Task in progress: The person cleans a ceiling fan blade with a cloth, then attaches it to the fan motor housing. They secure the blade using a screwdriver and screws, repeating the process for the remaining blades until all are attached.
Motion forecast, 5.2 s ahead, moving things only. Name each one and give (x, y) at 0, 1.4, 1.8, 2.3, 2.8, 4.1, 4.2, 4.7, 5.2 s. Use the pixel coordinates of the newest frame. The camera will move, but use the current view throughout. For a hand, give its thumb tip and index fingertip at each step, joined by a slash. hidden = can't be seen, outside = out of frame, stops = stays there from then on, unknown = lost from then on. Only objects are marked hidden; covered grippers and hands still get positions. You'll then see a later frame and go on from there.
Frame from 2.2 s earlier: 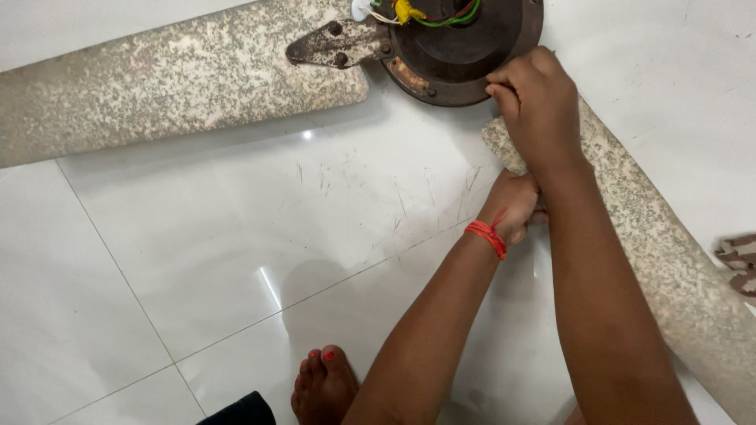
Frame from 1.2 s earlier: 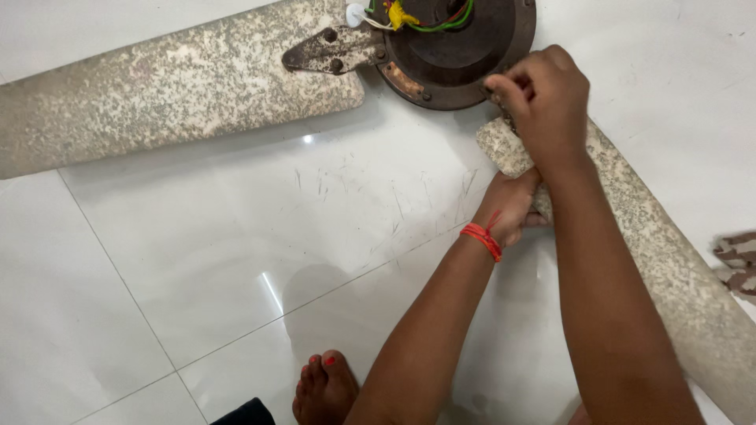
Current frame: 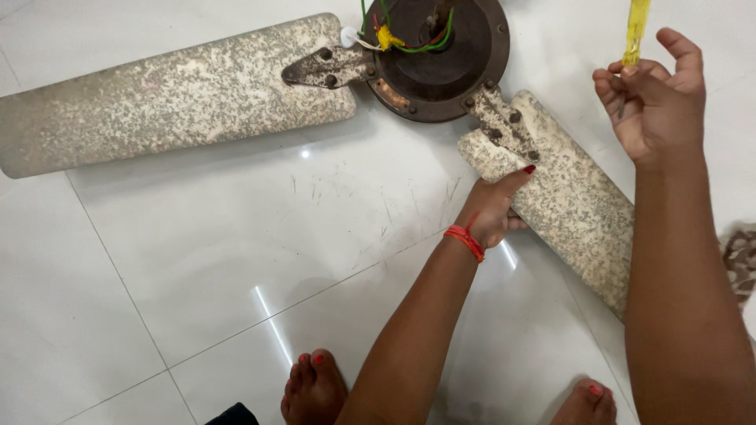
speckled fan blade: (602, 248) (657, 272) (652, 261) (657, 292) (647, 266) (664, 266) (664, 265) (661, 267) (552, 202)
yellow screwdriver: (635, 33) (505, 86) (501, 85) (492, 90) (498, 85) (500, 69) (502, 68) (500, 74) (509, 74)
left hand: (531, 171)/(533, 180) (519, 171)/(524, 174) (512, 169)/(523, 171) (453, 152)/(516, 160) (458, 151)/(494, 149) (490, 151)/(501, 153) stops
right hand: (628, 71)/(664, 35) (512, 73)/(521, 55) (506, 75)/(516, 57) (484, 79)/(513, 70) (492, 72)/(506, 62) (512, 50)/(510, 28) (514, 49)/(520, 31) (505, 53)/(528, 49) (523, 56)/(534, 43)

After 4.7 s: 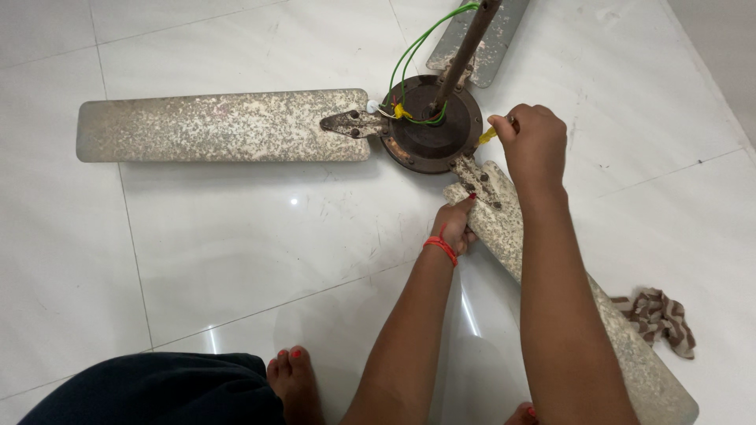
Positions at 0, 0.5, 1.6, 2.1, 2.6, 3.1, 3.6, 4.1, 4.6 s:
speckled fan blade: (594, 301) (516, 243) (508, 246) (507, 239) (505, 242) (506, 243) (503, 243) (505, 243) (511, 247)
right hand: (494, 121)/(509, 123) (505, 126)/(513, 120) (498, 132)/(508, 128) (489, 130)/(484, 113) (501, 126)/(497, 106) (505, 125)/(509, 123) (499, 122)/(506, 107) (502, 121)/(514, 119) (492, 131)/(501, 123)

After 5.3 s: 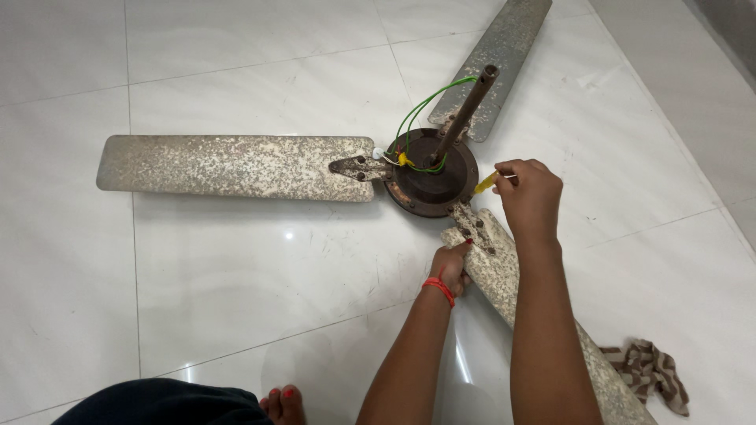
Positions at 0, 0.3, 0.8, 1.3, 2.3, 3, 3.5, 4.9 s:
speckled fan blade: (504, 289) (498, 286) (497, 287) (502, 290) (498, 285) (503, 291) (508, 294) (569, 331)
right hand: (494, 174)/(496, 166) (494, 171)/(507, 165) (487, 178)/(507, 187) (486, 180)/(508, 183) (484, 176)/(494, 166) (493, 168)/(510, 180) (488, 185)/(488, 179) (490, 195)/(488, 186)

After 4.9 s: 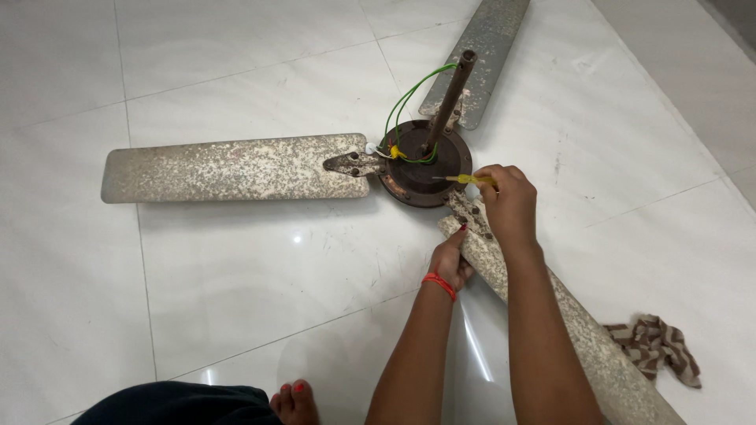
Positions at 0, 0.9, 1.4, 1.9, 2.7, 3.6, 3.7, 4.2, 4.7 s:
speckled fan blade: (569, 313) (592, 377) stops
yellow screwdriver: (467, 179) (481, 173) (474, 184) (479, 220) hidden (474, 204) (476, 206) (479, 204) (483, 199)
left hand: (464, 227)/(472, 234) (434, 217)/(444, 216) (459, 169)/(454, 146) (469, 106)/(518, 61) (457, 137)/(509, 64) (432, 163)/(502, 65) (432, 168)/(503, 66) (450, 151)/(516, 72) (469, 129)/(521, 85)
right hand: (481, 184)/(479, 175) (495, 172)/(484, 165) (487, 180)/(474, 174) (495, 220)/(478, 214) (469, 215)/(465, 211) (479, 196)/(482, 193) (479, 196)/(474, 192) (483, 201)/(488, 195) (494, 196)/(495, 183)

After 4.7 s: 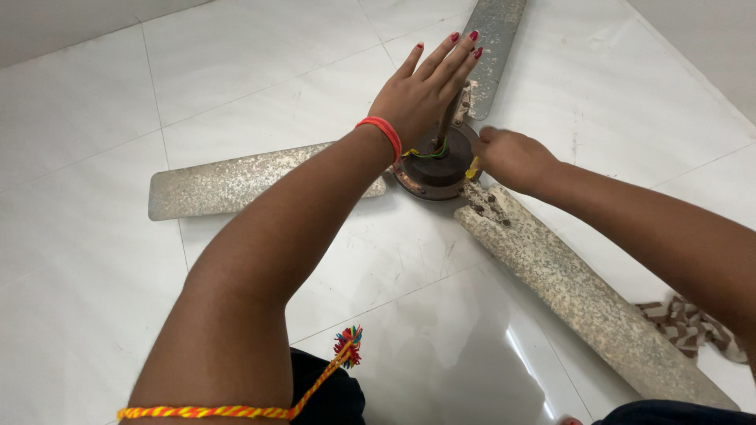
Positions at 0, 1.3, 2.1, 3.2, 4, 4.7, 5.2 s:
left hand: (443, 104)/(477, 51) (418, 114)/(465, 55) (420, 127)/(476, 72) (415, 117)/(478, 86) (420, 121)/(469, 94) (432, 138)/(443, 110) (427, 134)/(439, 114)
right hand: (483, 165)/(484, 153) (478, 168)/(485, 165) (479, 154)/(473, 154) (466, 169)/(473, 159) (473, 162)/(497, 160) (470, 164)/(496, 163) (462, 164)/(484, 158)

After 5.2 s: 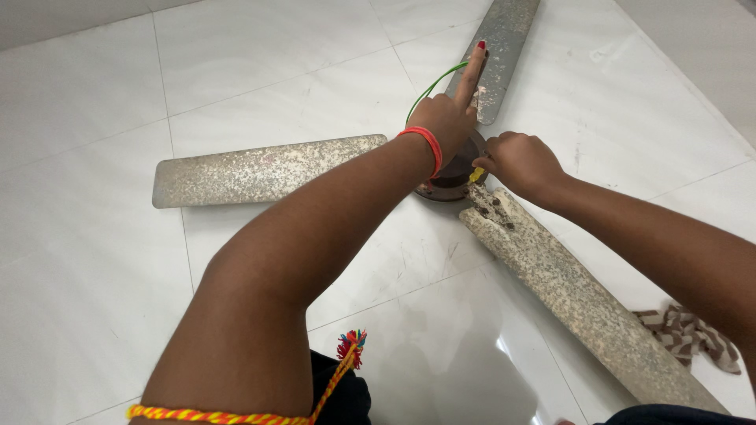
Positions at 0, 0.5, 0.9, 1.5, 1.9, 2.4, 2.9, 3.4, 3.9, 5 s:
left hand: (442, 136)/(454, 116) (445, 135)/(457, 114) (448, 135)/(457, 117) (444, 127)/(455, 119) (442, 134)/(456, 119) (444, 134)/(452, 122) (449, 139)/(453, 127) (449, 137)/(453, 124) (447, 132)/(454, 126) (434, 167)/(454, 152)
right hand: (475, 166)/(496, 161) (483, 165)/(506, 162) (481, 161)/(504, 157) (480, 173)/(500, 167) (481, 182)/(507, 172) (482, 178)/(496, 166) (486, 176)/(478, 162) (498, 171)/(487, 162) (495, 172)/(496, 164) (488, 166)/(488, 166)

